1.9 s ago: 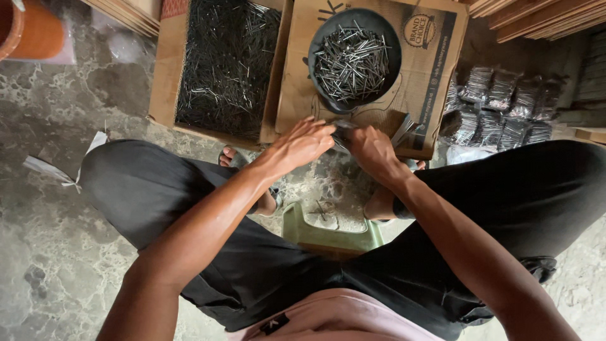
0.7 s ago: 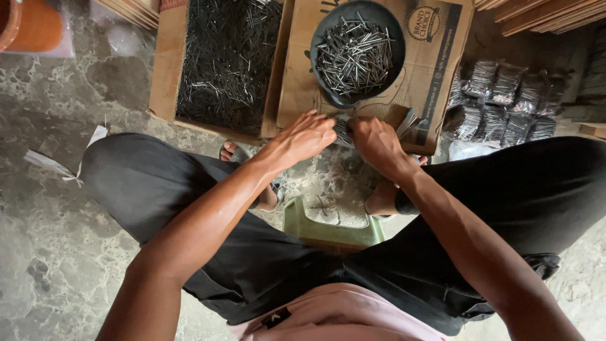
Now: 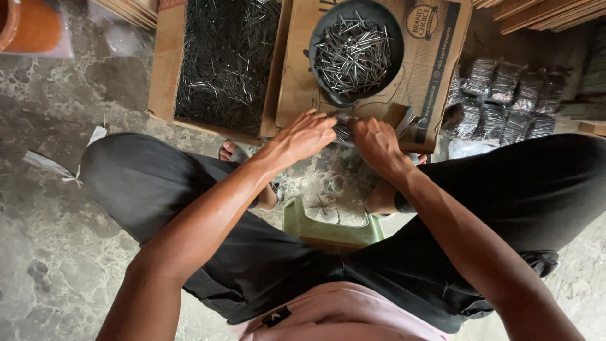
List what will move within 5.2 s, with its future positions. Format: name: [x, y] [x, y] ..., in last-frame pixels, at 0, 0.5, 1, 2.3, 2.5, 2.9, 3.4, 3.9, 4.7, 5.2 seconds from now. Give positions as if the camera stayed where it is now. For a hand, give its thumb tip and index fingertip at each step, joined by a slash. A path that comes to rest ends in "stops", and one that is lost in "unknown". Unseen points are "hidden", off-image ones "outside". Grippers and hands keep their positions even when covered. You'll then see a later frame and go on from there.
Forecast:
handful of metal nails: hidden hidden hidden [374, 55] [380, 56] [382, 92] [352, 129] hidden hidden hidden
left hand: [332, 138]/[326, 139] [333, 140]/[324, 139] [331, 139]/[320, 142] [330, 140]/[321, 141] [332, 136]/[321, 138] [333, 135]/[323, 138] [334, 138]/[335, 130] [335, 141]/[335, 133] [336, 141]/[328, 137] [334, 140]/[329, 136]
right hand: [356, 131]/[359, 138] [351, 131]/[357, 129] [353, 127]/[356, 132] [357, 63]/[382, 58] [368, 65]/[376, 64] [370, 101]/[380, 103] [348, 132]/[356, 133] [352, 138]/[356, 141] [348, 135]/[350, 132] [350, 135]/[353, 138]

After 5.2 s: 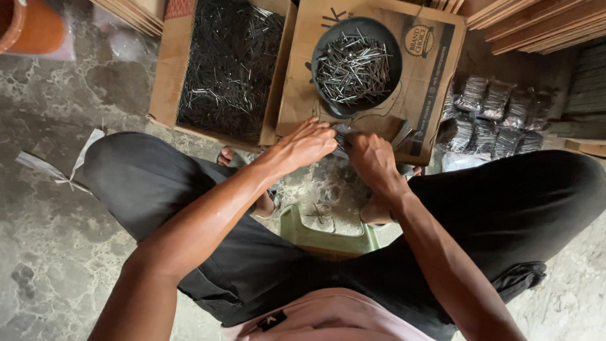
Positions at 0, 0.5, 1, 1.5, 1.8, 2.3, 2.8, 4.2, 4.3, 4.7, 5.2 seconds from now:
handful of metal nails: hidden hidden hidden hidden hidden [365, 76] [374, 68] [354, 142] [351, 140] [344, 140] hidden
left hand: [332, 149]/[328, 145] [333, 149]/[325, 149] [333, 148]/[325, 147] [335, 150]/[328, 148] [334, 152]/[325, 152] [333, 152]/[326, 149] [320, 165]/[316, 162] [334, 163]/[326, 160] [336, 162]/[326, 158] [334, 159]/[324, 159] [329, 155]/[318, 160]
right hand: [349, 146]/[352, 149] [347, 150]/[354, 152] [351, 151]/[354, 160] [347, 149]/[347, 146] [351, 153]/[350, 156] [344, 82]/[369, 89] [356, 75]/[371, 82] [346, 151]/[350, 139] [346, 147]/[347, 139] [337, 143]/[342, 138] [342, 146]/[350, 139]

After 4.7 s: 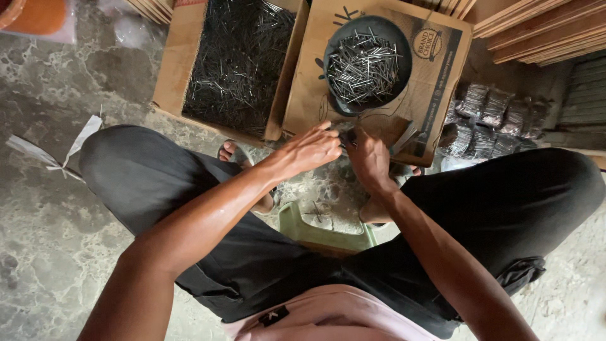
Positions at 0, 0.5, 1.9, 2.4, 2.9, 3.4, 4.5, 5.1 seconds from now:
handful of metal nails: hidden hidden hidden hidden hidden [357, 71] [381, 131] hidden
right hand: [345, 140]/[350, 135] [349, 144]/[356, 137] [348, 144]/[353, 142] [351, 148]/[357, 151] [361, 143]/[372, 138] [341, 92]/[348, 74] [367, 139]/[366, 129] [356, 155]/[362, 158]

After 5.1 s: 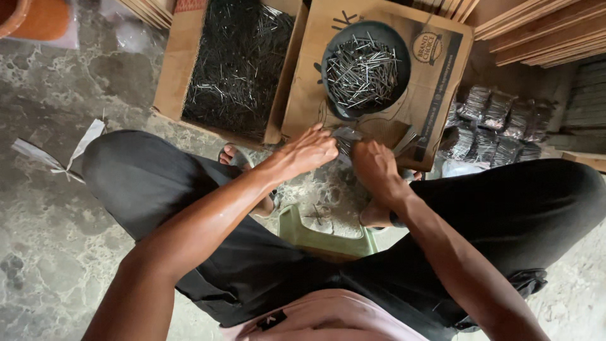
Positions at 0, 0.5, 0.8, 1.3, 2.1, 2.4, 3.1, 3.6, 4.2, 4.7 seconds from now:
handful of metal nails: hidden hidden hidden hidden hidden hidden hidden [366, 79] [378, 73] [369, 143]
right hand: [355, 157]/[361, 160] [353, 154]/[356, 158] [351, 154]/[357, 157] [352, 149]/[357, 160] [354, 151]/[357, 155] [347, 146]/[348, 151] [361, 140]/[370, 139] [361, 90]/[362, 92] [371, 79]/[369, 78] [363, 150]/[367, 146]

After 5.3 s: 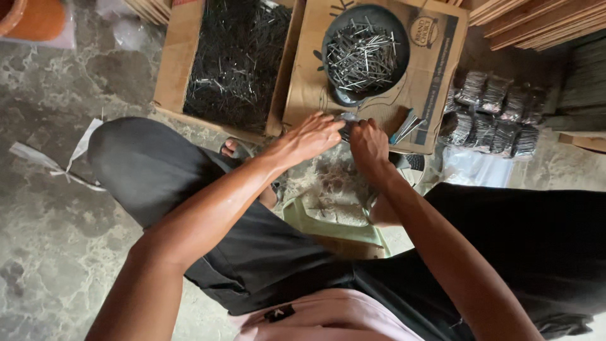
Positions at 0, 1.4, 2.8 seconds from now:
left hand: [338, 141]/[343, 125] [340, 143]/[342, 133] [327, 141]/[319, 140]
right hand: [356, 133]/[357, 134] [354, 133]/[356, 134] [359, 93]/[364, 84]

